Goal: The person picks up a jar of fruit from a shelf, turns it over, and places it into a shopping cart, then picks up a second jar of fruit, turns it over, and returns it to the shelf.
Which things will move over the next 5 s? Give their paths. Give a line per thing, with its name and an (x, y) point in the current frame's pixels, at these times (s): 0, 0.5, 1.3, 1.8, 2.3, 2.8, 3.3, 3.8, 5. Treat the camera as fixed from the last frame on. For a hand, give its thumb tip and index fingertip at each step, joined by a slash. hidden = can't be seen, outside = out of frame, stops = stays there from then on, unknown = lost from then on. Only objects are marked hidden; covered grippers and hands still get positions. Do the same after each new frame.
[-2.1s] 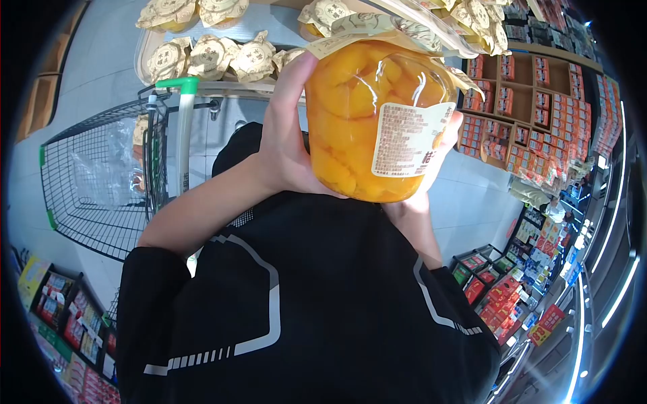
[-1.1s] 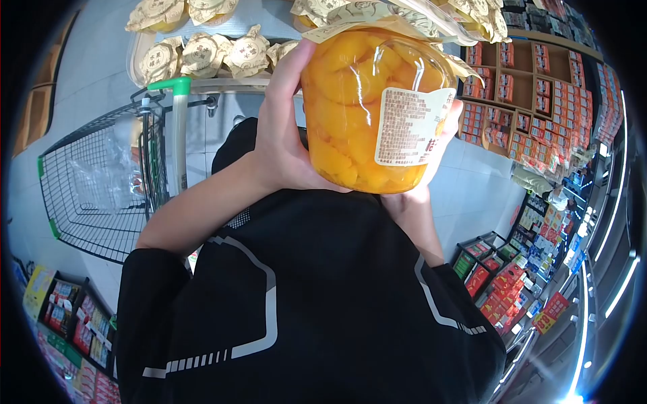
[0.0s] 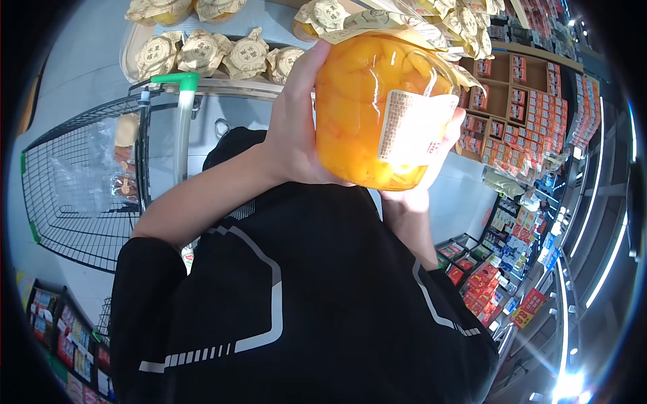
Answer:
glass jar of mandarin oranges with paper-covered lid: (384, 104) (372, 96) (360, 81) (374, 92) (414, 93) (440, 96) (447, 98) (444, 95) (407, 111)
left hand: (375, 171)/(321, 43) (367, 158)/(313, 33) (338, 166)/(297, 34) (359, 159)/(328, 42) (404, 148)/(382, 44) (424, 135)/(425, 65) (436, 137)/(435, 68) (441, 129)/(440, 71) (407, 155)/(369, 109)
right hand: (465, 113)/(418, 75) (463, 111)/(401, 67) (448, 94)/(397, 54) (435, 112)/(380, 86) (465, 98)/(422, 75) (483, 97)/(439, 67) (479, 93)/(443, 70) (465, 84)/(443, 72) (453, 84)/(393, 74)

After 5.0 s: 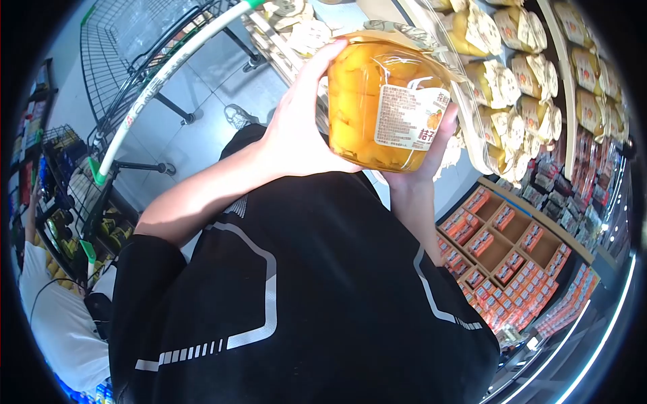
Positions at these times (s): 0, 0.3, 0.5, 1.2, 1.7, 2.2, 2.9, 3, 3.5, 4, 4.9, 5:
glass jar of mandarin oranges with paper-covered lid: (389, 99) (332, 67) (301, 48) (228, 25) (329, 68) (378, 100) (427, 113) (427, 112) (388, 81) (294, 25) (378, 77) (390, 86)
left hand: (363, 158)/(342, 44) (319, 135)/(259, 23) (292, 120)/(221, 15) (230, 98)/(154, 9) (299, 129)/(275, 6) (352, 153)/(343, 41) (403, 157)/(408, 61) (402, 155)/(409, 58) (360, 131)/(352, 14) (271, 90)/outside (345, 132)/(339, 9) (357, 139)/(354, 20)
right hand: (459, 107)/(401, 71) (418, 58)/(354, 38) (387, 22)/(326, 18) outside (418, 82)/(359, 47) (447, 110)/(396, 71) (481, 122)/(436, 85) (484, 123)/(430, 82) (461, 96)/(405, 57) (384, 11)/(330, 3) (453, 99)/(404, 59) (459, 106)/(410, 67)

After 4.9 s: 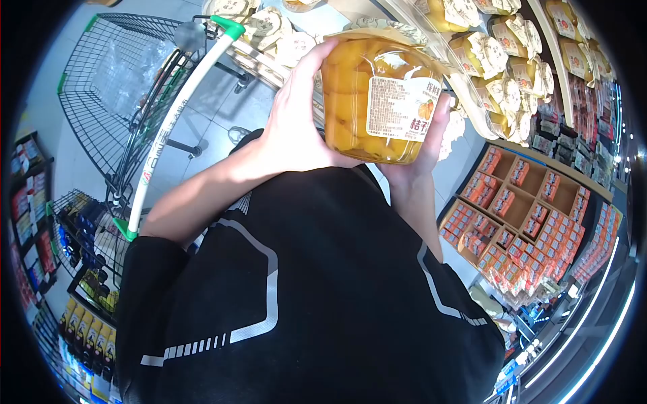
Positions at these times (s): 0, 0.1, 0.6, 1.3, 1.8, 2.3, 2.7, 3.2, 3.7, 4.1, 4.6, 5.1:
glass jar of mandarin oranges with paper-covered lid: (382, 94) (393, 99) (435, 122) (481, 158) (475, 154) (440, 134) (388, 110) (285, 83) (294, 92) (314, 95) (320, 81) (267, 70)
left hand: (364, 150)/(333, 41) (375, 153)/(349, 49) (421, 167)/(421, 85) (461, 189)/(485, 127) (453, 185)/(479, 123) (428, 176)/(427, 100) (369, 158)/(336, 64) (286, 143)/(210, 48) (282, 153)/(234, 44) (304, 154)/(262, 42) (304, 143)/(259, 34) (258, 133)/(202, 32)
right hand: (452, 99)/(398, 66) (458, 102)/(405, 72) (478, 120)/(435, 93) (506, 166)/(484, 136) (501, 160)/(477, 132) (481, 133)/(439, 104) (457, 106)/(396, 75) (372, 57)/(314, 40) (383, 84)/(326, 57) unknown

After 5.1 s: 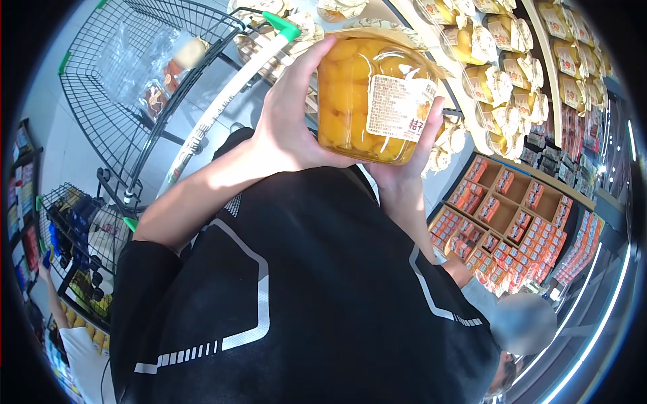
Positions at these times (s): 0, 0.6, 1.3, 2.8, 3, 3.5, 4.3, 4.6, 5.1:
glass jar of mandarin oranges with paper-covered lid: (377, 95) (391, 118) (442, 153) (427, 125) (421, 129) (433, 143) (443, 128) (435, 117) (357, 88)
left hand: (356, 148)/(331, 40) (358, 164)/(365, 60) (414, 185)/(440, 111) (395, 165)/(417, 72) (387, 167)/(413, 72) (399, 178)/(433, 90) unknown
right hand: (447, 100)/(390, 66) (450, 135)/(402, 100) (477, 167)/(449, 131) (477, 144)/(436, 106) (473, 152)/(432, 112) (476, 167)/(442, 127) (486, 143)/(460, 110) (481, 128)/(446, 94) (433, 89)/(377, 61)

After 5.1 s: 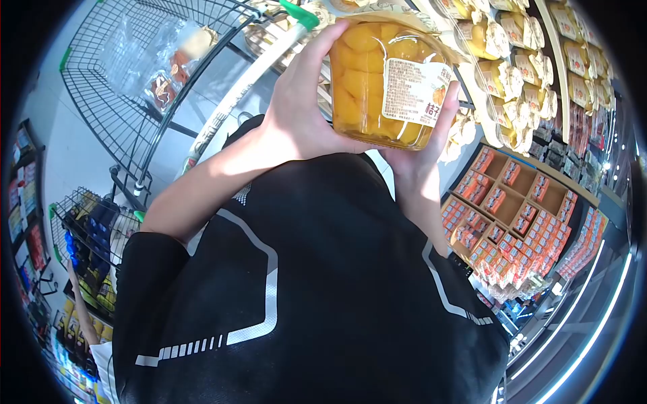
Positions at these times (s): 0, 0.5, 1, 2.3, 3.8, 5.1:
glass jar of mandarin oranges with paper-covered lid: (390, 81) (371, 90) (396, 94) (447, 104) (374, 39) (373, 33)
left hand: (372, 136)/(345, 23) (337, 143)/(303, 36) (384, 149)/(374, 45) (483, 148)/(487, 90) (404, 29)/(394, 21) (396, 20)/(373, 18)
right hand: (462, 86)/(406, 54) (437, 88)/(386, 62) (468, 106)/(421, 71) (502, 123)/(483, 100) (421, 33)/(401, 26) (396, 26)/(389, 34)

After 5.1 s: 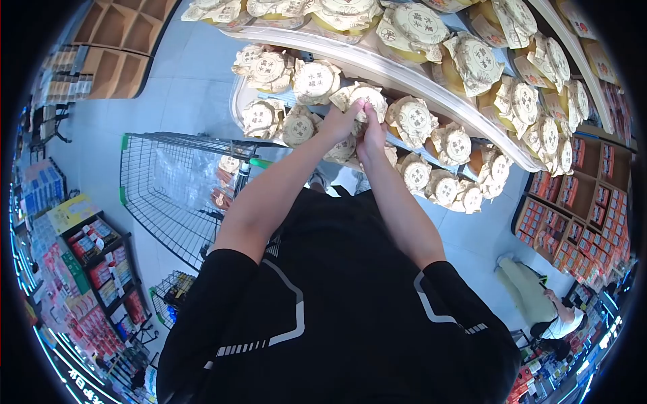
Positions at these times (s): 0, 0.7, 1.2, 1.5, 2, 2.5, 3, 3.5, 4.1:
glass jar of mandarin oranges with paper-covered lid: (362, 105) (360, 96) (350, 95) stops
wire shopping cart with green trim: (185, 192) (185, 192) (185, 192) (185, 192) (197, 199) (196, 200) (196, 204) (197, 210) (206, 228)
left hand: (362, 103)/(347, 100) (357, 97)/(350, 102) (305, 175)/(301, 169) (272, 194)/(246, 189) (267, 201)/(252, 204) (268, 201)/(253, 204) (266, 208)/(257, 208) (267, 229)/(258, 224) (286, 258)/(278, 254)
right hand: (367, 107)/(372, 108) (371, 109)/(376, 116) (433, 194)/(435, 190) (445, 202)/(454, 197) (438, 197)/(461, 181) (438, 201)/(452, 181) (433, 193)/(448, 184) (440, 205)/(449, 189) (430, 197)/(444, 178)

